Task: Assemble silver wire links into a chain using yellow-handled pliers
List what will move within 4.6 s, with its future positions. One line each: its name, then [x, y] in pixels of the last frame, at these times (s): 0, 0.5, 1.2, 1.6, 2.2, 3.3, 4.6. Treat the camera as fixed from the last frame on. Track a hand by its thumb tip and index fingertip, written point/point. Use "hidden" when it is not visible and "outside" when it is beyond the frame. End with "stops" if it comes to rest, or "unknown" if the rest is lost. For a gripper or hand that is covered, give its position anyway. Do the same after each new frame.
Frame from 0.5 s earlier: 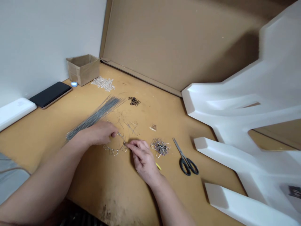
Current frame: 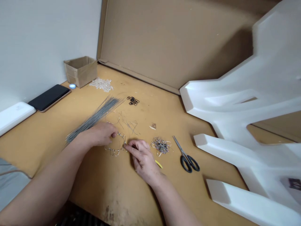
left hand: [106, 138]/[112, 139] [110, 138]/[111, 142] [117, 137]/[119, 137] [118, 136]/[119, 139] [118, 135]/[117, 138] [114, 134]/[115, 136] [113, 130]/[114, 131]

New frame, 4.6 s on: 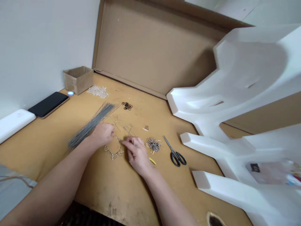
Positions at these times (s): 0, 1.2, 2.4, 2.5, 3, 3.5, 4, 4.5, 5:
yellow-handled pliers: [151, 161] [151, 161] [151, 161] [151, 161] [151, 161] [151, 161] [151, 161] [151, 161] [142, 160]
left hand: [111, 133]/[112, 134] [109, 134]/[111, 135] [112, 136]/[116, 138] [112, 136]/[116, 138] [113, 134]/[114, 136] [111, 131]/[113, 133] [122, 133]/[126, 134] [124, 131]/[124, 134] [128, 126]/[127, 126]
right hand: [128, 145]/[119, 142] [129, 144]/[119, 141] [125, 145]/[116, 140] [127, 144]/[118, 139] [131, 137]/[128, 137] [128, 138]/[125, 139] [133, 143]/[128, 141] [140, 151]/[141, 152] [148, 159]/[142, 156]

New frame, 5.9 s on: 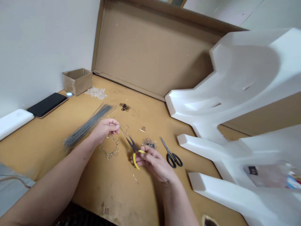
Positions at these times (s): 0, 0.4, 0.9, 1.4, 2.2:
yellow-handled pliers: [136, 151] [140, 145] stops
short silver wire piece: [123, 131] [125, 132] [127, 134] [128, 136] [128, 136]
left hand: [121, 126]/[119, 126] [123, 130]/[121, 130] [125, 133]/[122, 133] [126, 134]/[124, 135] [126, 135]/[123, 136]
right hand: [139, 153]/[142, 153] [142, 143]/[142, 152] [137, 146]/[138, 152] stops

